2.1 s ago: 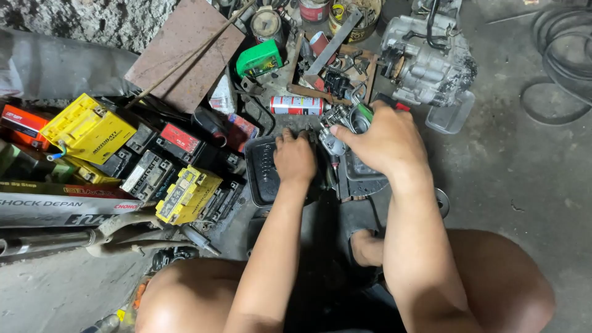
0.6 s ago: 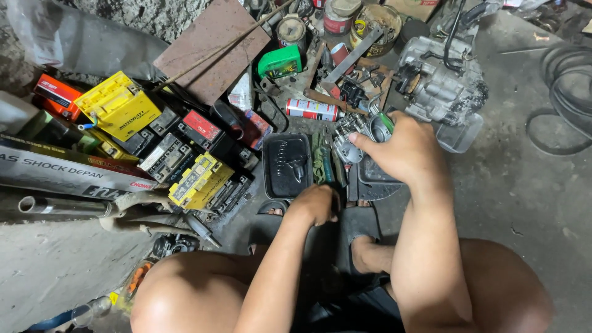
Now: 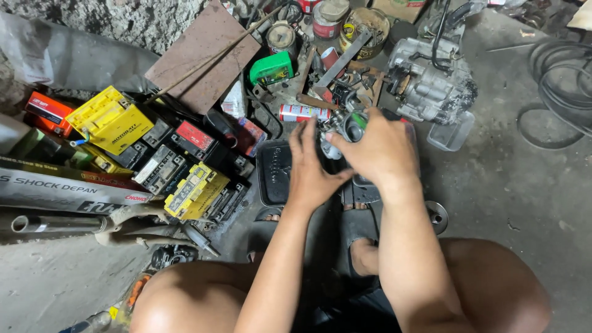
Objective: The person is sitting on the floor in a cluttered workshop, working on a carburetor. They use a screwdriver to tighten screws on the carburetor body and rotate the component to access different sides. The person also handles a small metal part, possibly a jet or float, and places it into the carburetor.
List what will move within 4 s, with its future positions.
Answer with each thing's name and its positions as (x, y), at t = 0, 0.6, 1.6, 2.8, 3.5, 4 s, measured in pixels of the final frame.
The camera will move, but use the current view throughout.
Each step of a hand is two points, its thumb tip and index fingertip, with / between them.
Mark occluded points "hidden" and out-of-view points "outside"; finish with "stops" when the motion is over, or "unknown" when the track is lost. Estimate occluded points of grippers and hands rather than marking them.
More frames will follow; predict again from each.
silver metal carburetor: (335, 137) (298, 121) (263, 136) (278, 146) (289, 152) (288, 149)
green-handled toothbrush: (359, 121) (342, 120) (310, 164) (342, 125) (333, 126) (330, 132)
left hand: (352, 168)/(310, 115) (322, 135)/(278, 101) (248, 130)/(247, 127) (247, 137)/(254, 130) (261, 142)/(270, 136) (261, 141)/(269, 133)
right hand: (330, 139)/(367, 119) (309, 138)/(336, 112) (310, 158)/(311, 156) (380, 112)/(373, 112) (369, 119)/(368, 116) (355, 118)/(354, 117)

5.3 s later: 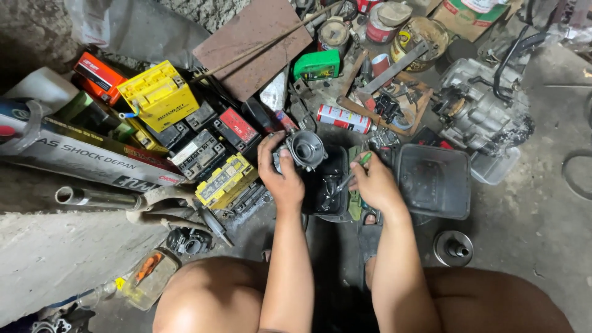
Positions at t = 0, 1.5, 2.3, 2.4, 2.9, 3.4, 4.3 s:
silver metal carburetor: (302, 152) (333, 173) (339, 173) (340, 173) (337, 170) (343, 173) (335, 174)
green-handled toothbrush: (352, 174) (383, 153) (402, 153) (403, 153) (414, 152) (404, 163) (421, 158)
left hand: (284, 148)/(285, 135) (316, 159)/(327, 151) (322, 162)/(330, 152) (322, 162)/(329, 151) (345, 170)/(319, 148) (357, 180)/(329, 146) (342, 180)/(314, 145)
right hand: (356, 162)/(355, 163) (427, 146)/(426, 144) (451, 148)/(447, 146) (448, 147)/(444, 147) (459, 147)/(456, 147) (455, 150)/(449, 150) (473, 154)/(474, 149)

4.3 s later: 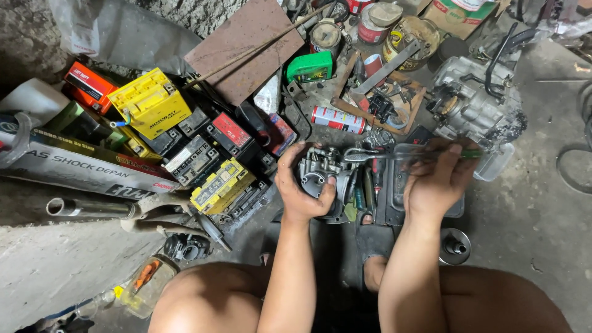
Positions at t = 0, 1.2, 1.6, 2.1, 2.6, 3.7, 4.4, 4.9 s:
silver metal carburetor: (326, 174) (295, 148) (288, 143) (305, 145) (300, 145) (289, 143) (295, 147) (301, 147)
green-handled toothbrush: (412, 155) (349, 174) (365, 163) (357, 155) (379, 153) (376, 159) (364, 157) (353, 159)
left hand: (333, 180)/(304, 146) (270, 139)/(281, 135) (261, 137)/(277, 137) (280, 135)/(295, 139) (277, 135)/(281, 140) (264, 138)/(268, 148) (267, 142)/(275, 145) (274, 145)/(287, 145)
right hand: (463, 150)/(464, 146) (354, 162)/(352, 163) (390, 147)/(386, 146) (396, 142)/(390, 142) (414, 147)/(415, 150) (406, 156)/(413, 154) (403, 156)/(404, 153) (385, 161)/(387, 156)

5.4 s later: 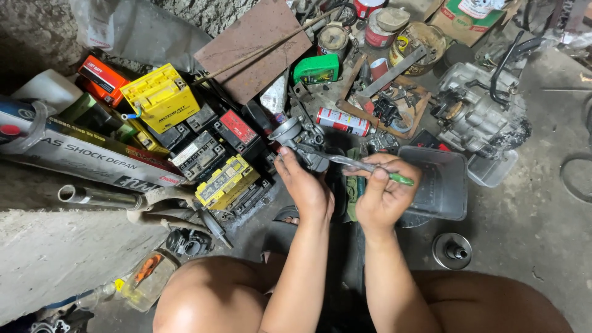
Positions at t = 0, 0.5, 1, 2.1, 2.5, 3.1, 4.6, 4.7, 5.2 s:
silver metal carburetor: (301, 142) (313, 145) (332, 160) (330, 160) (327, 160) (318, 156) (322, 163) (320, 162) (315, 161)
green-handled toothbrush: (356, 165) (381, 157) (391, 156) (387, 155) (395, 153) (411, 152) (378, 152) (383, 149) (393, 152)
left hand: (279, 141)/(287, 141) (290, 139)/(301, 142) (318, 145)/(317, 148) (314, 141)/(319, 147) (308, 141)/(315, 146) (298, 139)/(304, 141) (297, 141)/(332, 154) (297, 140)/(332, 153) (293, 140)/(329, 149)
right hand: (382, 167)/(383, 168) (419, 161)/(425, 159) (433, 154)/(434, 155) (430, 152)/(430, 153) (441, 150)/(440, 152) (455, 149)/(451, 150) (422, 146)/(413, 146) (429, 147)/(419, 147) (435, 148)/(430, 149)

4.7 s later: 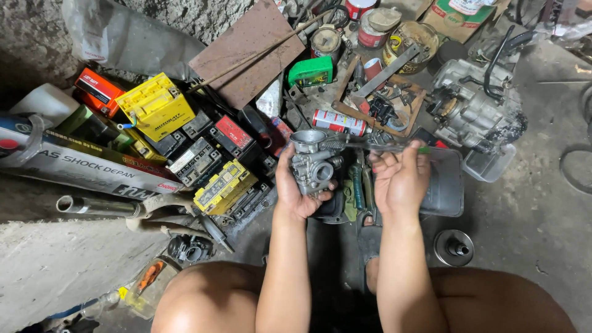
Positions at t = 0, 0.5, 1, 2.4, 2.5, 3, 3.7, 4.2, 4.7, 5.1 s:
silver metal carburetor: (313, 162) (307, 162) (308, 161) (296, 151) (295, 152) (296, 150) (308, 148) stops
green-handled toothbrush: (375, 147) (385, 149) (382, 149) (391, 151) (370, 163) (352, 173) (379, 152) (377, 155) stops
left hand: (288, 142)/(324, 153) (285, 142)/(321, 149) (288, 142)/(323, 149) (269, 138)/(299, 143) (268, 138)/(297, 143) (271, 137)/(298, 141) (291, 137)/(296, 141) (285, 139)/(292, 143) stops
right hand: (421, 142)/(410, 143) (427, 143)/(422, 145) (426, 144)/(422, 145) (430, 144)/(432, 142) (401, 145)/(400, 143) (355, 163)/(355, 163) (420, 145)/(423, 143) (410, 150)/(413, 150) (417, 147)/(420, 146) (419, 147)/(423, 147)

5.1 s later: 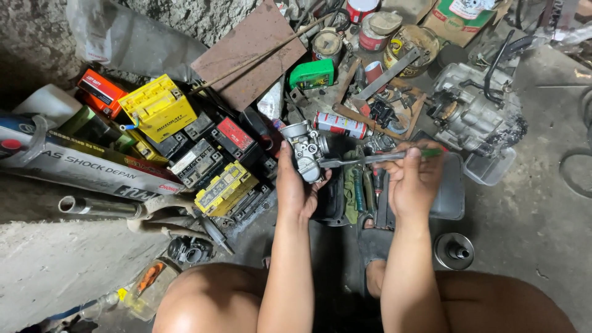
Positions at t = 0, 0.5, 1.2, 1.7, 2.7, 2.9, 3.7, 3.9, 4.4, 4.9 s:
silver metal carburetor: (305, 151) (310, 155) (322, 161) (321, 159) (320, 150) (320, 151) (304, 148) (299, 148) (294, 146) (307, 150)
green-handled toothbrush: (379, 158) (391, 156) (400, 153) (402, 154) (404, 151) (395, 152) (353, 176) (347, 176) (374, 162) (365, 161)
left hand: (283, 137)/(297, 145) (287, 137)/(305, 150) (307, 141)/(317, 155) (307, 141)/(314, 148) (311, 143)/(302, 143) (313, 142)/(300, 142) (284, 137)/(285, 139) (274, 139)/(287, 141) (261, 142)/(295, 139) (279, 141)/(319, 142)
right hand: (419, 148)/(423, 148) (434, 149)/(436, 147) (443, 147)/(445, 147) (446, 147)/(452, 147) (451, 155)/(453, 155) (435, 150)/(443, 151) (364, 161)/(363, 158) (352, 166)/(351, 165) (409, 146)/(403, 146) (405, 147)/(398, 146)

